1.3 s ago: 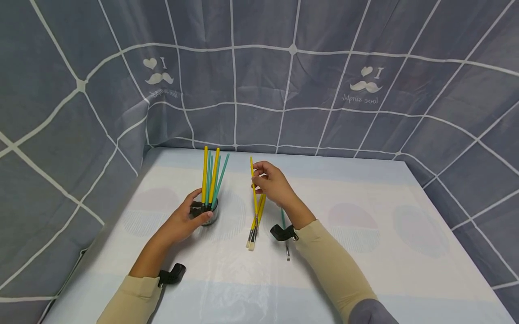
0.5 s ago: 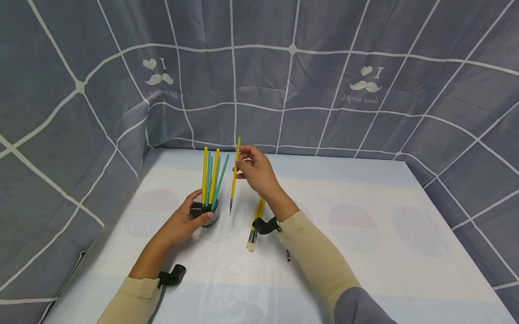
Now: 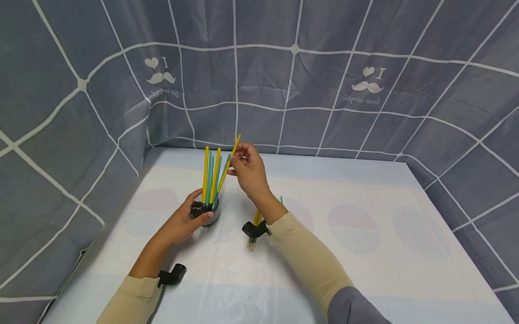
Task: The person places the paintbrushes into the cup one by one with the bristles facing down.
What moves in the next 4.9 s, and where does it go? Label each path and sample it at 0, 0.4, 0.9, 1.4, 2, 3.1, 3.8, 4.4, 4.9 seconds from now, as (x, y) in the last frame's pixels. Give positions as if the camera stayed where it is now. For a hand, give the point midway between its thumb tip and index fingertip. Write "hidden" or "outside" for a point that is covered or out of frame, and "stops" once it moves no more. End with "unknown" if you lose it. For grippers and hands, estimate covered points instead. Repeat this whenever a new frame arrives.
thin yellow paintbrush: (226, 171) (220, 183) stops
right hand: (229, 153) (223, 166) (224, 172) (248, 176) (272, 189) (279, 206) (279, 207) (279, 208) (278, 201)

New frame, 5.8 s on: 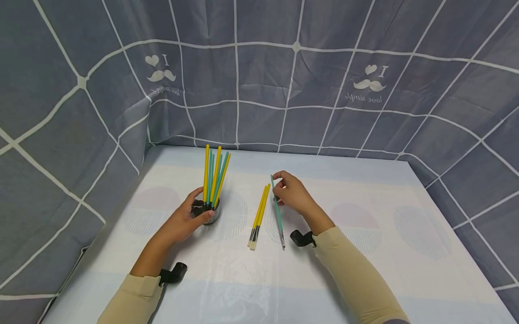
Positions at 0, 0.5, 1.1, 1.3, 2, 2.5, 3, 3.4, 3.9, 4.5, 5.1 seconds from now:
green paintbrush: (277, 212) (266, 200) (249, 183) (242, 180) (228, 175) (222, 184) stops
right hand: (270, 184) (261, 171) (251, 157) (246, 153) (236, 152) (227, 162) (226, 171) (241, 174) (264, 177) (266, 190) (266, 192)

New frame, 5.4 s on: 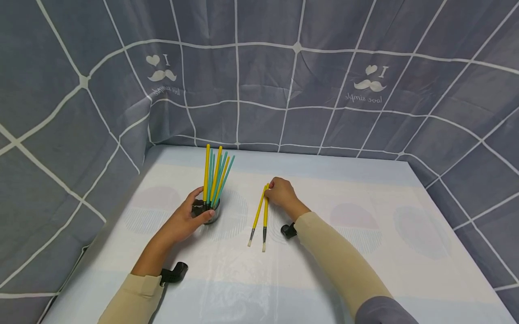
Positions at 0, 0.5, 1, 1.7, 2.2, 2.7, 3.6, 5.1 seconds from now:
thick yellow paintbrush: (266, 217) (272, 218) (274, 218) (265, 207) (255, 196) (240, 171) (224, 180) (223, 185)
right hand: (266, 192) (265, 193) (263, 190) (254, 176) (247, 162) (242, 141) (228, 157) (252, 190)

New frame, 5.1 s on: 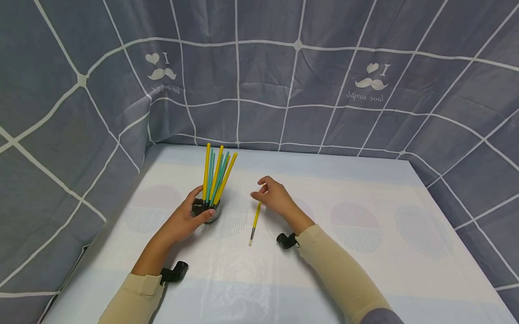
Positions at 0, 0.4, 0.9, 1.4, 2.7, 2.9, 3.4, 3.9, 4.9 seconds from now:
medium yellow paintbrush: (256, 216) (256, 215) (258, 216) (262, 212) (253, 195) (249, 188) (242, 170) (233, 171) (225, 176)
right hand: (252, 189) (255, 198) (257, 198) (259, 196) (249, 172) (248, 166) (244, 157) (237, 159) (225, 166)

